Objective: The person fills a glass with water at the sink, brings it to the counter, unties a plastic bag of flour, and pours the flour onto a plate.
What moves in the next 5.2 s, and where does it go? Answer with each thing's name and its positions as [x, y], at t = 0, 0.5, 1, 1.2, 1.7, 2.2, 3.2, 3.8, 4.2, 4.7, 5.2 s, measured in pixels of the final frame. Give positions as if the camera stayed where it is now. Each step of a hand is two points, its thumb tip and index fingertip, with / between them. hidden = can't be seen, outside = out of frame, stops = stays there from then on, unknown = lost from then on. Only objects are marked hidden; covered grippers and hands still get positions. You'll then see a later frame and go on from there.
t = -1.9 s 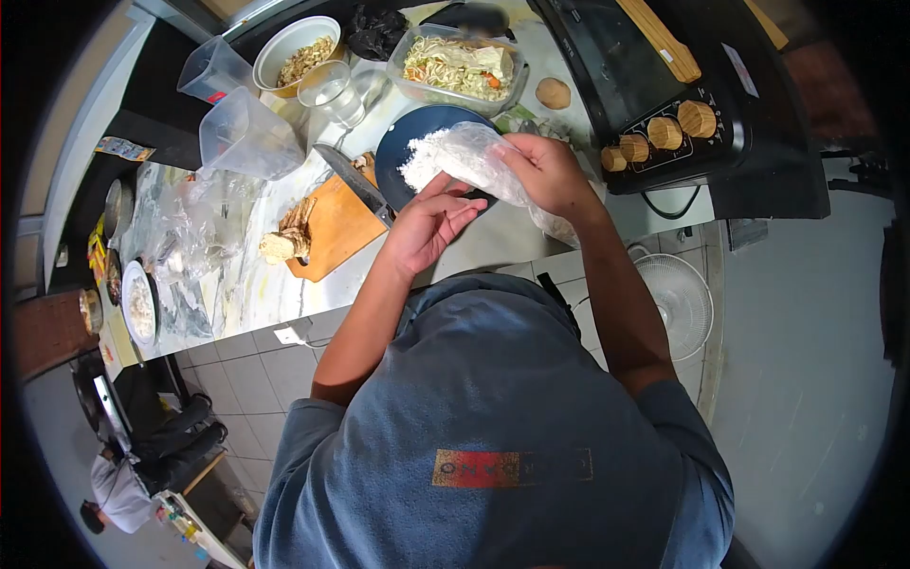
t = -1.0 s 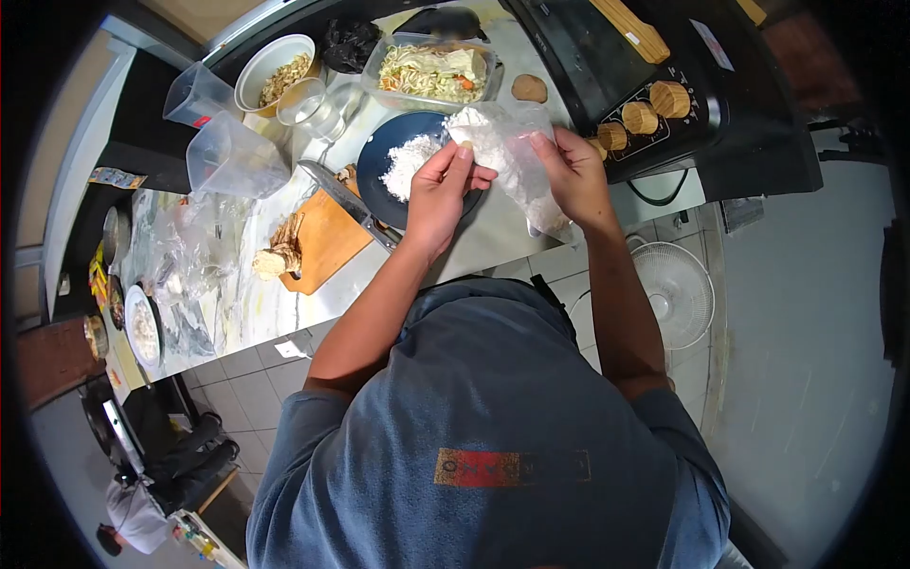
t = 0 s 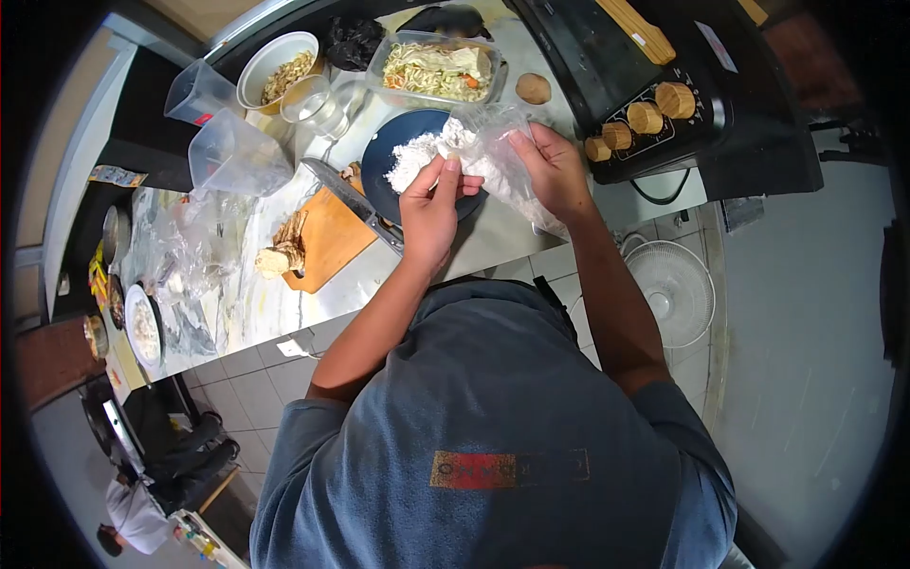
clear plastic bag of flour: [500, 162] [515, 161] [529, 160] [561, 156] [626, 170] [619, 168] [623, 172] [616, 164] [602, 167] [598, 141] [272, 116]
left hand: [454, 162]/[466, 160] [478, 169]/[486, 158] [489, 165]/[496, 145] [518, 155]/[527, 138] [576, 155]/[588, 123] [425, 204]/[449, 143] [441, 174]/[445, 152] [459, 164]/[460, 141] [585, 186]/[585, 163] [589, 145]/[584, 144] [219, 105]/[237, 99]
right hand: [512, 135]/[497, 134] [531, 136]/[512, 134] [551, 136]/[530, 131] [592, 145]/[573, 138] [667, 166]/[650, 158] [658, 158]/[644, 146] [668, 163]/[652, 151] [659, 154]/[642, 148] [641, 157]/[631, 150] [614, 181]/[609, 175] [340, 116]/[343, 118]

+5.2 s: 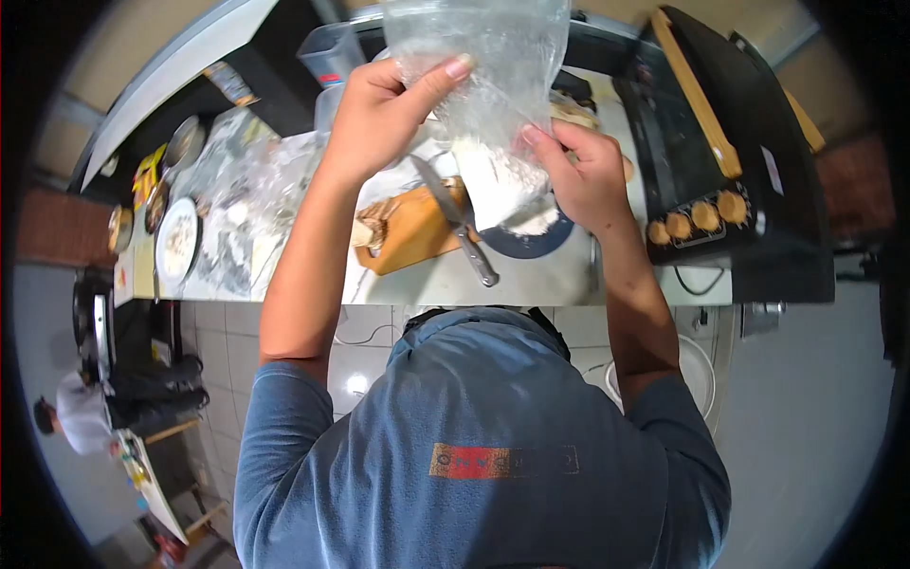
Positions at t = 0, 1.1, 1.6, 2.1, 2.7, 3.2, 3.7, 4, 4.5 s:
clear plastic bag of flour: [491, 107] [245, 94] [250, 100] [250, 118] [257, 117] stops
empty crumpled clear plastic bag: [282, 185] [282, 185] [282, 185] [282, 185] [282, 185] [273, 224] [261, 206] [327, 185] [404, 192]
left hand: [465, 74]/[466, 78] [237, 84]/[245, 89] [243, 101]/[250, 102] [242, 125]/[247, 128] [241, 145]/[222, 148] [276, 257]/[263, 243] [250, 219]/[246, 211] [315, 199]/[309, 182] [397, 202]/[390, 171]
right hand: [530, 134]/[523, 136] [455, 99]/[458, 78] [479, 106]/[479, 91] [479, 111]/[480, 97] [488, 143]/[488, 125] [471, 151]/[471, 134] [349, 198]/[353, 167] [358, 183]/[351, 162] [419, 200]/[405, 188]

